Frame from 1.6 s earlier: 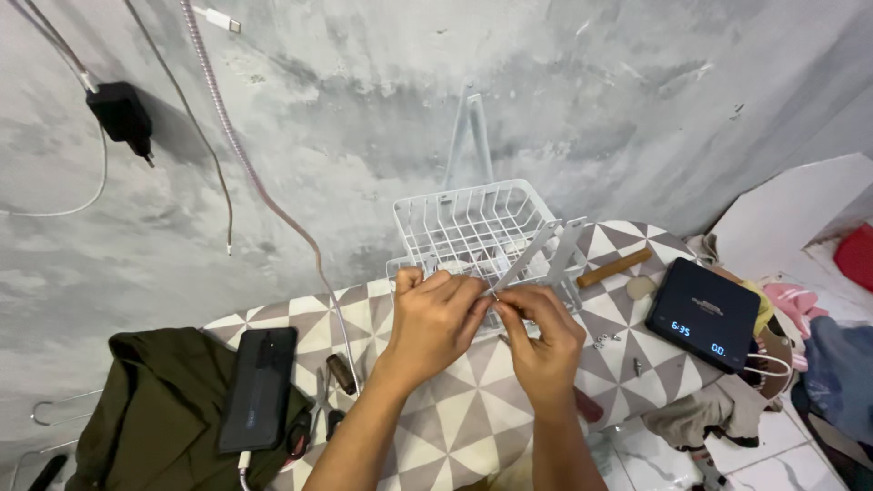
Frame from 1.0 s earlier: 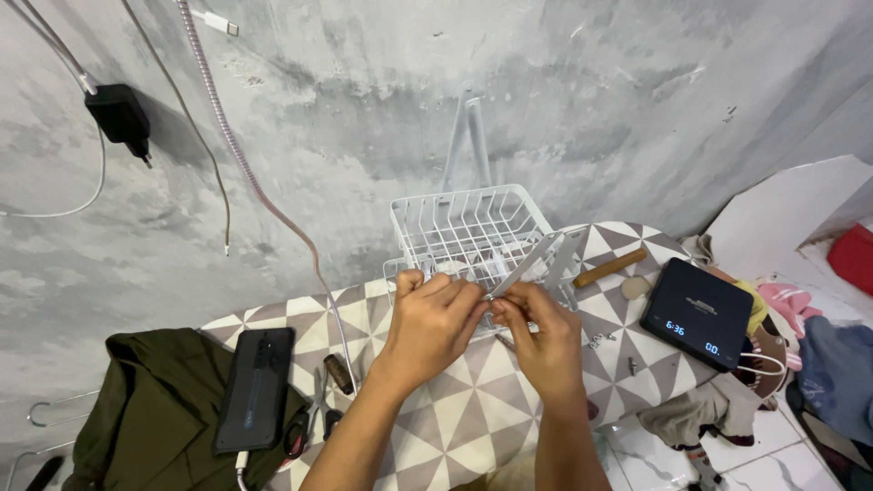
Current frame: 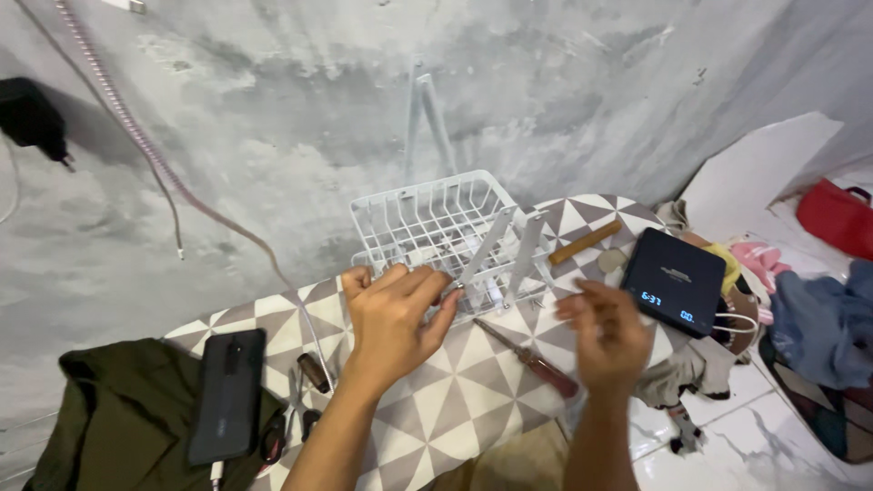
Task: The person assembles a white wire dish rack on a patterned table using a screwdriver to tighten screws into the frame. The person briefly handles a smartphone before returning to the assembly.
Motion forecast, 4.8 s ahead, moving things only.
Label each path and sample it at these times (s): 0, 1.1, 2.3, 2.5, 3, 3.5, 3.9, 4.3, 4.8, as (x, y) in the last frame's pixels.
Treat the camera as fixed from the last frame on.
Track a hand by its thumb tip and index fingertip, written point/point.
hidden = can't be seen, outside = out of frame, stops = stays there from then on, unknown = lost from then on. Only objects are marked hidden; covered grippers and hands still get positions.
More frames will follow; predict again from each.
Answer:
white wire dish rack: (445, 239) (448, 237) (423, 221) (425, 222) (428, 221) (427, 222) (428, 222) (430, 224) (431, 229)
right hand: (574, 297)/(578, 283) (573, 317)/(576, 309) (459, 277)/(455, 273) (460, 275)/(454, 272) (454, 279)/(454, 272) (449, 277)/(459, 276) (442, 260)/(461, 275) (438, 242)/(470, 266) (494, 183)/(493, 202)

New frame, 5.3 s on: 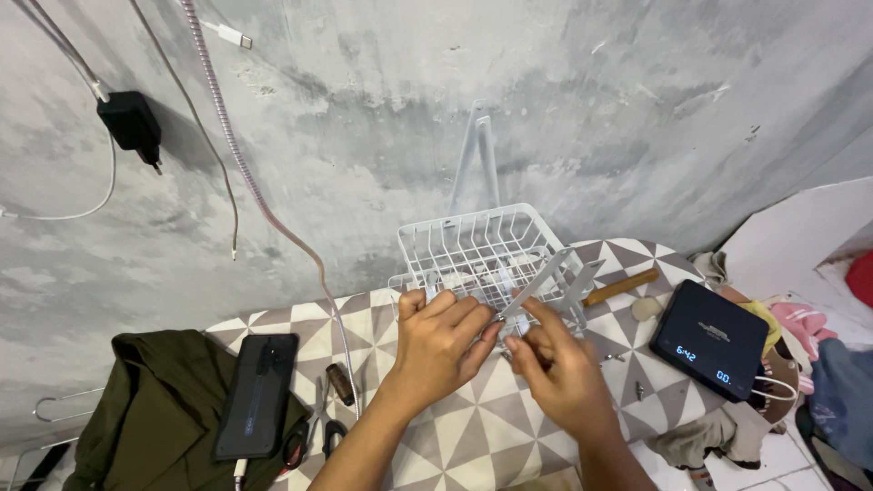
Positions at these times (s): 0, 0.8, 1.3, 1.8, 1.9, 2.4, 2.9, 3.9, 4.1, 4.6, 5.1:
red-handled screwdriver: (557, 406) (557, 406) (557, 406) (557, 406) (557, 406) (557, 406) (557, 406) (565, 408) (594, 396) (573, 401) (567, 411)
left hand: (495, 327)/(486, 325) (498, 326)/(485, 320) (499, 334)/(489, 327) (485, 348)/(471, 323) (490, 354)/(475, 321) (478, 339)/(500, 304) (491, 332)/(500, 314) stops
right hand: (513, 341)/(520, 300) (516, 325)/(496, 311) (511, 331)/(499, 324) (511, 331)/(499, 318) (509, 332)/(497, 315) (511, 329)/(501, 311) (510, 325)/(509, 311) (593, 430)/(588, 411) (639, 441)/(628, 412) (613, 442)/(609, 412) (590, 461)/(617, 445)

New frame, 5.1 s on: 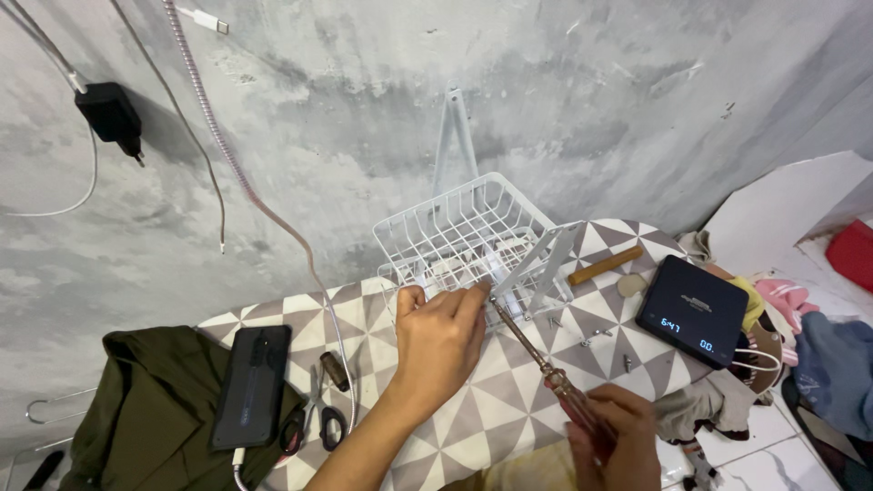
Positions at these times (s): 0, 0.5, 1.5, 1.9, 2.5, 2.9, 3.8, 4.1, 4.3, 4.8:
right hand: (576, 426)/(601, 409) (595, 424)/(597, 398) (590, 418)/(603, 402) (576, 414)/(599, 396) (573, 413)/(601, 400) (598, 408)/(593, 378) (570, 411)/(601, 394) (597, 398)/(597, 377) (575, 408)/(591, 391) (578, 399)/(607, 376)

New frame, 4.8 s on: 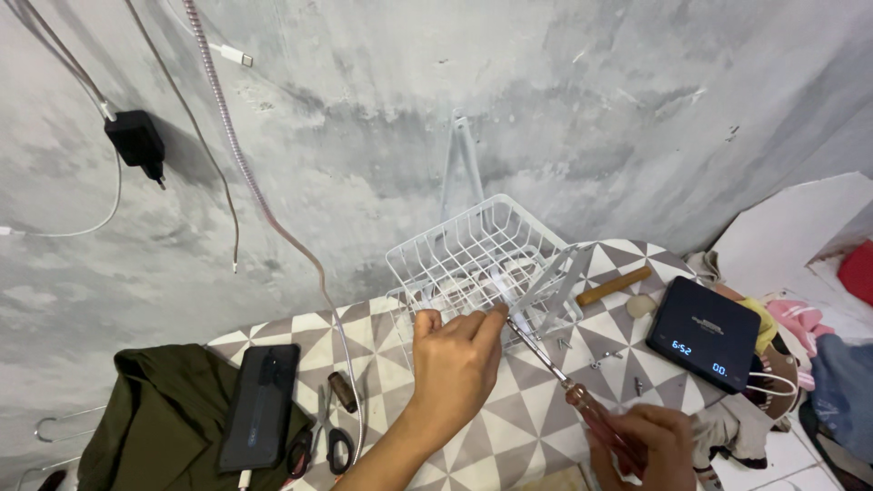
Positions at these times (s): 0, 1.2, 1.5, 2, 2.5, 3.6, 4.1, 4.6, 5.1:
red-handled screwdriver: (573, 391) (571, 390) (574, 390) (577, 382) (579, 380) (580, 385) (579, 381) (577, 376) (575, 371)
left hand: (493, 335)/(503, 309) (497, 323)/(505, 309) (498, 324)/(506, 309) (507, 316)/(514, 303) stops
right hand: (591, 427)/(621, 403) (584, 433)/(618, 406) (600, 435)/(614, 412) (602, 432)/(615, 409) (606, 428)/(629, 392) (596, 429)/(611, 400) (616, 405)/(597, 386) (587, 423)/(580, 374) (602, 420)/(584, 364)

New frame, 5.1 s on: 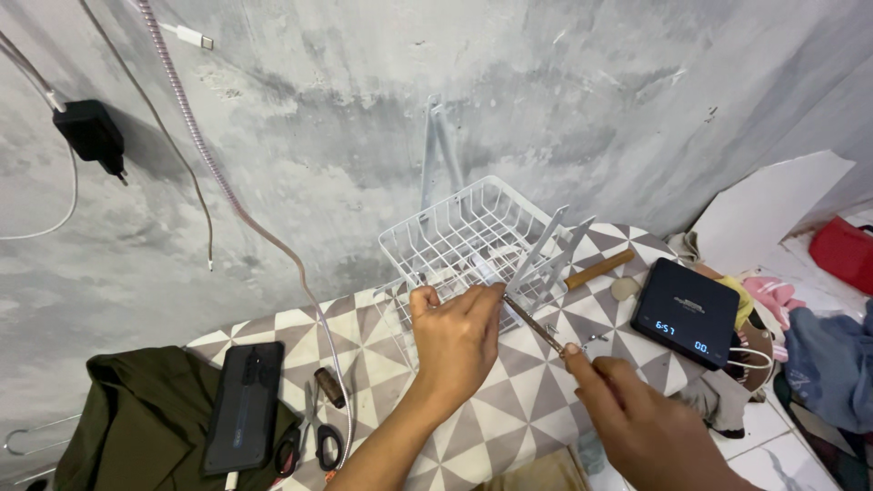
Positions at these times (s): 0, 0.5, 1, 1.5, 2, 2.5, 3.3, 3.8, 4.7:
red-handled screwdriver: (563, 353) (570, 356) (572, 353) (563, 355) (559, 364) (561, 377) (502, 384) (495, 387) (502, 381)
black smartphone: (244, 406) (244, 406) (244, 406) (244, 406) (244, 406) (244, 406) (238, 405) (242, 392) (199, 411)
left hand: (493, 305)/(503, 287) (488, 304)/(500, 286) (493, 299)/(498, 284) (493, 299)/(503, 283) (492, 303)/(502, 283) (495, 303)/(498, 287) (299, 399)/(234, 371) (282, 387)/(218, 355) (193, 383)/(133, 394)
right hand: (591, 400)/(572, 346) (599, 378)/(572, 348) (584, 384)/(591, 369) (576, 372)/(571, 368) (597, 369)/(584, 361) (592, 400)/(582, 389) (509, 410)/(513, 381) (504, 418)/(504, 393) (243, 424)/(236, 407)

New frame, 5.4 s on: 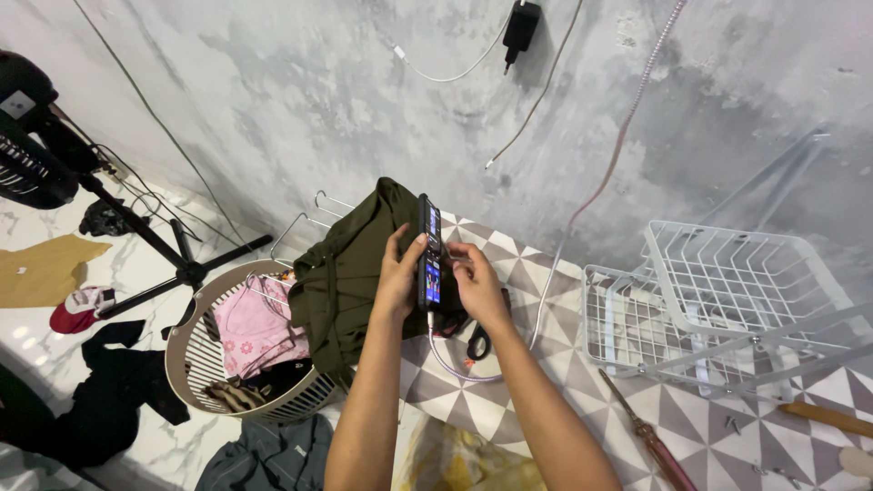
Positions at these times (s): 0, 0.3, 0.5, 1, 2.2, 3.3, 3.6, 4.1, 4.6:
white wire dish rack: (723, 303) (723, 303) (723, 303) (723, 303) (723, 303) (723, 303) (723, 303) (723, 303) (774, 294)
left hand: (422, 238)/(410, 223) (430, 239)/(417, 223) (431, 238)/(419, 223) (431, 237)/(419, 222) (452, 266)/(412, 209) (353, 254)/(306, 215) (420, 243)/(380, 198) (515, 255)/(504, 208) (796, 352)/(816, 305)
right hand: (457, 264)/(451, 248) (457, 257)/(451, 236) (456, 256)/(450, 233) (457, 253)/(455, 228) (484, 258)/(482, 240) (375, 255)/(374, 241) (429, 254)/(427, 242) (519, 307)/(519, 286) (777, 490)/(791, 466)

